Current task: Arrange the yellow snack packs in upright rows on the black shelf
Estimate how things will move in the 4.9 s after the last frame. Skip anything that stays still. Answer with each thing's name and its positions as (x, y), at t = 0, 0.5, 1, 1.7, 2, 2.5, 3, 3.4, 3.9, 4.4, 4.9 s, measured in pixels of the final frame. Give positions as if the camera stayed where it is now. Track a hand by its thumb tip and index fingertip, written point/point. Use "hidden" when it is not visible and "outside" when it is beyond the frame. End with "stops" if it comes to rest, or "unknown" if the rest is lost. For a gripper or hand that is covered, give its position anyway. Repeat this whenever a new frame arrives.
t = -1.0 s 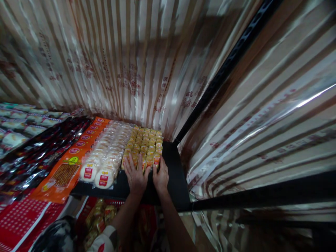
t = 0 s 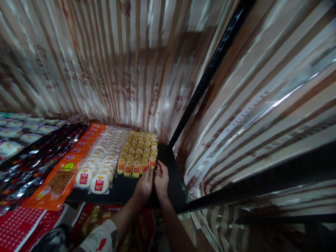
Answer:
left hand: (148, 177)/(152, 170) (149, 179)/(154, 169) (150, 179)/(155, 170) (149, 181)/(154, 170) (150, 180)/(155, 170) (150, 180)/(154, 171) (151, 177)/(154, 173) (145, 176)/(147, 172) (144, 173)/(146, 167) (130, 176)/(129, 173) (130, 170)/(129, 170)
right hand: (160, 168)/(157, 162) (157, 165)/(155, 156) (157, 161)/(158, 151) (160, 150)/(159, 145) (157, 148)/(155, 143) (156, 148)/(155, 143) (159, 151)/(160, 146) (153, 160)/(156, 153) (151, 161)/(157, 152) (142, 165)/(157, 152) (140, 166)/(155, 152)

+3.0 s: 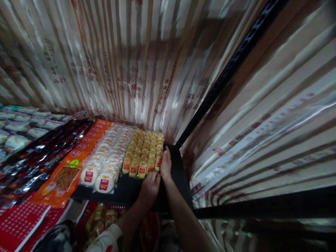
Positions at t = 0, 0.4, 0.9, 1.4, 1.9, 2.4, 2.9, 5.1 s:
left hand: (158, 179)/(160, 175) (151, 178)/(153, 174) (150, 175)/(152, 169) (136, 177)/(135, 174) (136, 170)/(135, 170) (137, 178)/(131, 166) (138, 179)/(132, 166) (112, 228)/(108, 228)
right hand: (166, 152)/(167, 146) (160, 162)/(163, 154) (158, 162)/(164, 153) (148, 166)/(164, 153) (146, 167)/(162, 153) (147, 167)/(163, 154) (147, 166)/(163, 154) (121, 239)/(119, 229)

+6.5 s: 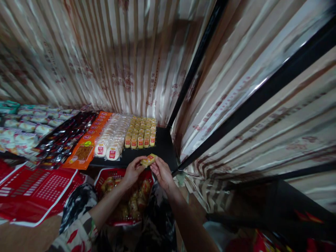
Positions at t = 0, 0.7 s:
yellow snack pack with red label: (149, 160) (153, 154)
left hand: (147, 165)/(146, 159) (152, 152)/(156, 149)
right hand: (156, 158)/(154, 158) (157, 156)/(156, 150)

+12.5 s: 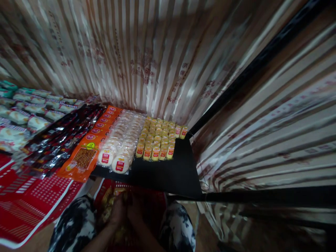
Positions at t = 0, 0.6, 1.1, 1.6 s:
yellow snack pack with red label: (127, 197) (125, 200) (139, 207) (169, 189)
left hand: (122, 202)/(127, 194) (125, 199)/(126, 193) (138, 205)/(140, 197) (170, 186)/(169, 177)
right hand: (129, 202)/(125, 195) (132, 207)/(128, 196) (142, 219)/(142, 200) (169, 202)/(172, 186)

